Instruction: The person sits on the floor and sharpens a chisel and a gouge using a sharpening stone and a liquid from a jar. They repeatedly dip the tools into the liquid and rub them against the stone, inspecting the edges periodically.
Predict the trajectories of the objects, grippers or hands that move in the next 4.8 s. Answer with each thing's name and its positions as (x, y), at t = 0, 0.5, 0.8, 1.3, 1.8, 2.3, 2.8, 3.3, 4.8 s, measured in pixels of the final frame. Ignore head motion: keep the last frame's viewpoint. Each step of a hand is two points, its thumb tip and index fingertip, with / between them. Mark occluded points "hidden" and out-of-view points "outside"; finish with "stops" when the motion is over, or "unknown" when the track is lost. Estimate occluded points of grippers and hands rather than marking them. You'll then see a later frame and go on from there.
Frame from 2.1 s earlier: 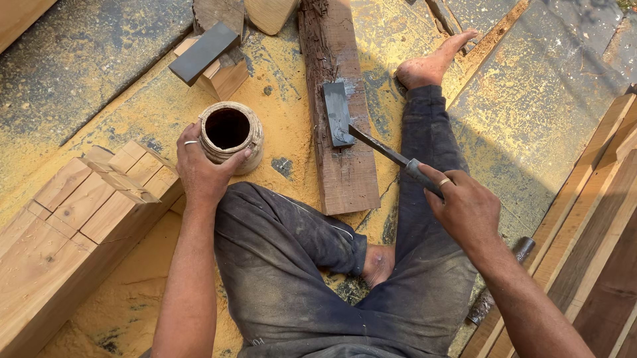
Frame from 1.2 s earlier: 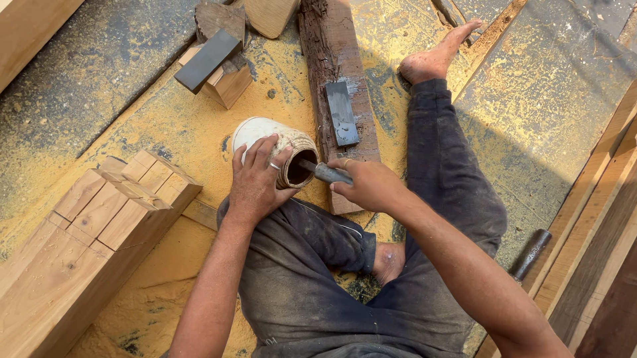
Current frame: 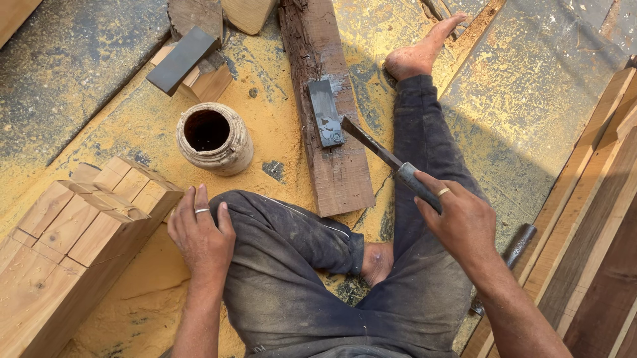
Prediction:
chisel with grey metal handle: (396, 166) (365, 185) (360, 179) (361, 188) (354, 165) (349, 170) (345, 165) (352, 162) (360, 145)
left hand: (222, 206)/(200, 185) (352, 207)/(345, 176) (400, 162)/(397, 143) (404, 171)/(386, 158) (401, 148)/(390, 130) (395, 151)/(386, 132) (388, 147)/(377, 131) (397, 144)/(384, 132) (408, 124)/(392, 115)
right hand: (416, 202)/(419, 175) (375, 221)/(381, 193) (378, 216)/(375, 191) (379, 214)/(377, 199) (371, 180)/(367, 169) (366, 189)/(364, 177) (363, 185)/(359, 173) (370, 181)/(367, 171) (379, 168)/(373, 159)

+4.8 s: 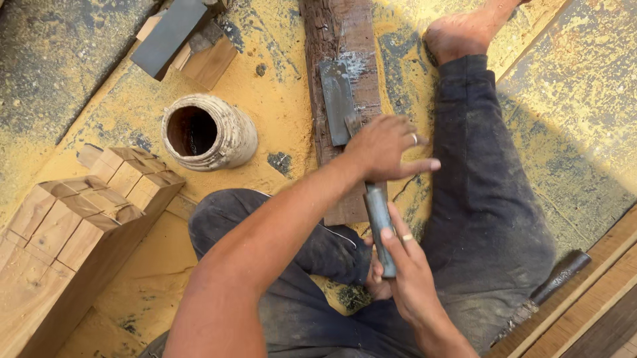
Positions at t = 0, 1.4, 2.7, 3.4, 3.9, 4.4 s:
chisel with grey metal handle: (370, 186) (351, 152) (367, 159) (373, 182) (374, 171) (367, 180)
left hand: (438, 167)/(425, 138) (414, 134)/(407, 96) (432, 139)/(414, 117) (433, 170)/(411, 152) (435, 148)/(410, 140) (426, 155)/(408, 135)
right hand: (384, 228)/(385, 200) (368, 202)/(369, 179) (387, 208)/(386, 186) (390, 228)/(391, 202) (392, 215)/(392, 192) (386, 225)/(386, 201)

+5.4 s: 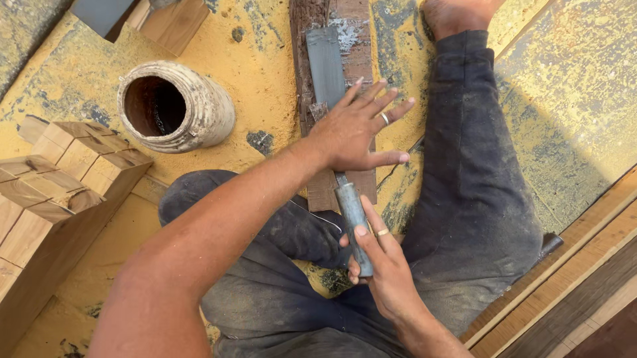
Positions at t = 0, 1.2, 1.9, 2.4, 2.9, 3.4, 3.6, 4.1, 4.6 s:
chisel with grey metal handle: (341, 181) (361, 132) (371, 177) (367, 191) (352, 190) (347, 184) (349, 158) (350, 153) (343, 139)
left hand: (404, 160)/(410, 99) (433, 97)/(423, 51) (437, 152)/(424, 115) (427, 173)/(417, 139) (410, 170)/(420, 118) (409, 164)/(419, 104) (416, 133)/(420, 72) (415, 128)/(416, 62) (406, 107)/(405, 42)
right hand: (359, 226)/(362, 196) (380, 187)/(381, 162) (388, 227)/(391, 198) (385, 244)/(385, 212) (370, 233)/(372, 204) (363, 232)/(366, 199) (366, 211)/(370, 182) (369, 208)/(370, 179) (360, 194)/(362, 164)

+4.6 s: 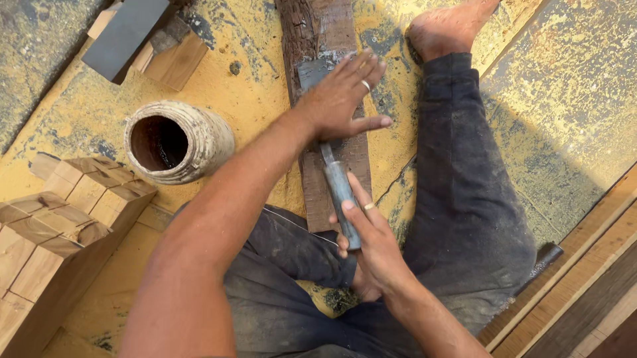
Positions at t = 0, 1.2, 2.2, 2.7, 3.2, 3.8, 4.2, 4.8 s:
chisel with grey metal handle: (329, 159) (346, 160) (419, 351) outside outside (417, 351) (413, 350) (417, 269)
left hand: (386, 125)/(380, 66) (412, 108)/(401, 46) outside outside outside outside outside (391, 340)/(395, 311)
right hand: (349, 210)/(350, 181) (368, 211)/(369, 179) outside outside outside outside/(394, 356) outside/(392, 357) (436, 262)/(447, 246)

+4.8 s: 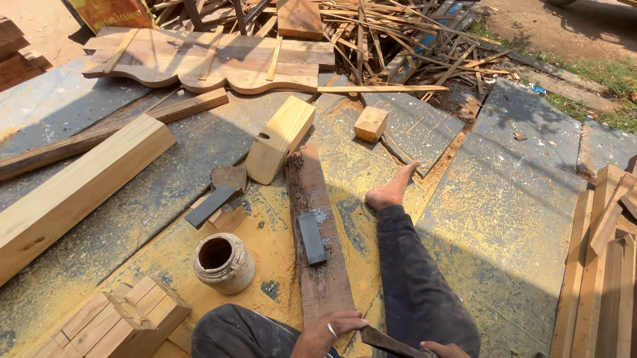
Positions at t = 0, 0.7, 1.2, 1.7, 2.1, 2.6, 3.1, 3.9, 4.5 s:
white plastic jar: (224, 264) (224, 264) (224, 264) (224, 264) (224, 264) (224, 264) (218, 242) (256, 249) (266, 248)
chisel with grey metal handle: (403, 349) hidden hidden hidden hidden hidden (376, 326) (292, 284) (282, 269)
left hand: (361, 351)/(362, 324) (361, 301)/(358, 292) (351, 316)/(348, 303) unknown
right hand: (417, 337)/(423, 320) (394, 182)/(408, 178) (392, 180)/(410, 176) (388, 176)/(407, 174) (383, 174)/(403, 172) (386, 167)/(409, 165) (389, 262)/(408, 247) (301, 305)/(313, 287) (285, 281)/(293, 262)

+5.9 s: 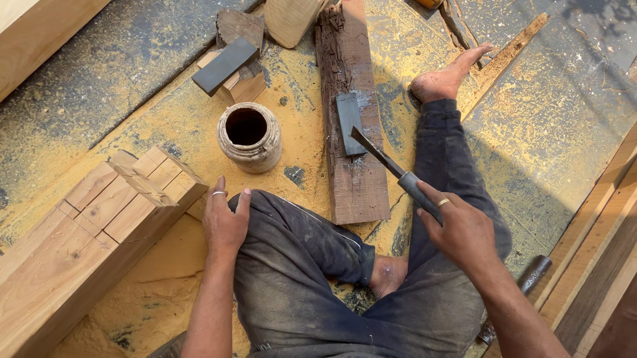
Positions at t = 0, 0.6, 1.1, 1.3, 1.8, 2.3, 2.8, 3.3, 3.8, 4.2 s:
chisel with grey metal handle: (400, 174) (392, 187) (375, 195) (377, 183) (368, 144) (366, 149) (361, 147) (371, 135) (378, 135) (380, 160)
left hand: (248, 187)/(222, 174) (263, 197)/(242, 190) (414, 179)/(411, 160) (419, 171)/(408, 160) (415, 134)/(403, 116) (416, 143)/(406, 119) (406, 136)/(396, 118) (419, 122)/(406, 108) (427, 127)/(416, 110) (425, 145)/(412, 127)
right hand: (420, 216)/(422, 183) (401, 226)/(410, 199) (392, 229)/(391, 207) (403, 215)/(395, 201) (388, 174)/(385, 165) (389, 187)/(384, 177) (383, 177)/(380, 170) (392, 169)/(388, 162) (399, 169)/(394, 160) (404, 191)/(398, 183)

